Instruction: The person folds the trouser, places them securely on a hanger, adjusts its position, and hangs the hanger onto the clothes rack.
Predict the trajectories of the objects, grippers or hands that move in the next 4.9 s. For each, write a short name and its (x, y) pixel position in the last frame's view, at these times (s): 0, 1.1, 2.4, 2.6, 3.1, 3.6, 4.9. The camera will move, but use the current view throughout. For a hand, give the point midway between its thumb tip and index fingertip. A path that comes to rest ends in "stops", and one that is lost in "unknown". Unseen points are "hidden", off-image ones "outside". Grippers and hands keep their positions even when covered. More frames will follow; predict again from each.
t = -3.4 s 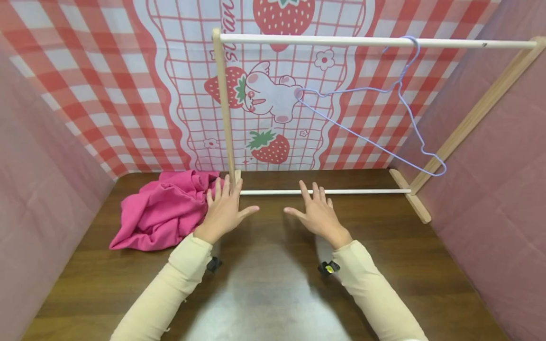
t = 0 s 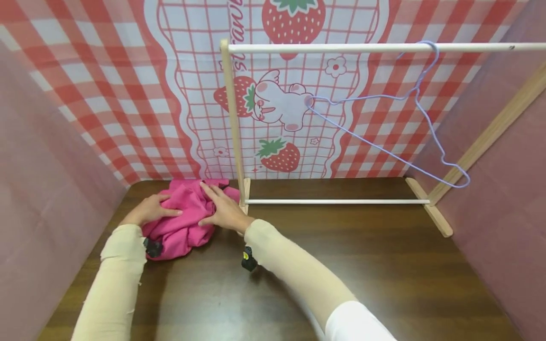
pink trousers: (185, 218) (185, 216) (143, 223) (119, 233) (148, 267) (227, 259) (259, 267)
left hand: (186, 204) (189, 211) (180, 206) (179, 212) (207, 227) (247, 237) (274, 248)
right hand: (205, 202) (209, 213) (198, 204) (200, 205) (229, 222) (272, 235) (296, 254)

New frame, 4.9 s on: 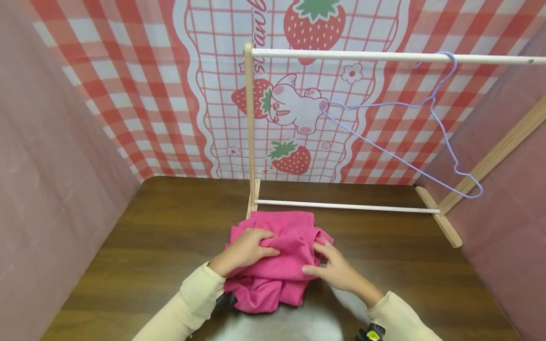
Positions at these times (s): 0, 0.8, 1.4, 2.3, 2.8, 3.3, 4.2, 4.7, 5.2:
pink trousers: (280, 261) (272, 259) (272, 259) (270, 254) (274, 251) (272, 255) (277, 256) (281, 261) (292, 262)
left hand: (284, 248) (265, 241) (252, 233) (223, 219) (224, 220) (262, 251) (258, 257) (233, 239) (211, 238)
right hand: (306, 255) (314, 244) (328, 234) (338, 242) (343, 229) (290, 249) (341, 250) (357, 230) (383, 235)

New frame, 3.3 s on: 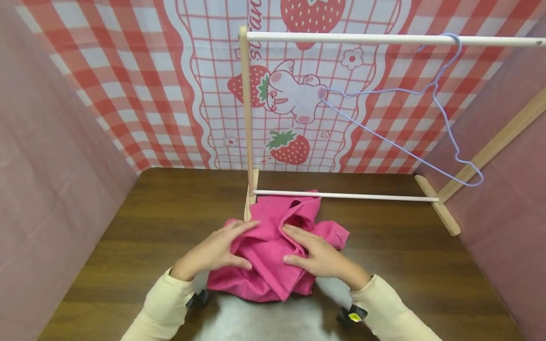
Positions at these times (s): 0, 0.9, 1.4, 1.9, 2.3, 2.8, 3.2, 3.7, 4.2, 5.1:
pink trousers: (271, 246) (276, 248) (280, 252) (291, 253) (291, 253) (295, 255) (294, 255) (295, 258) (300, 257) (304, 258)
left hand: (261, 243) (257, 249) (232, 231) (209, 230) (236, 221) (291, 211) (301, 214) (291, 216) (264, 204) (163, 216)
right hand: (289, 241) (340, 241) (356, 221) (383, 226) (361, 230) (351, 234) (347, 240) (361, 243) (379, 241) (430, 243)

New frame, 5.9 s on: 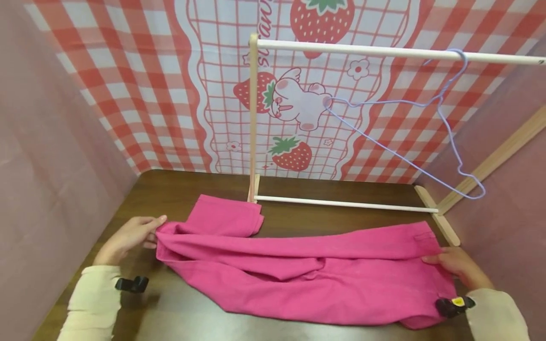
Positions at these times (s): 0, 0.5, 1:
left hand: (173, 223) (186, 221) (187, 226)
right hand: (428, 257) (430, 239) (423, 233)

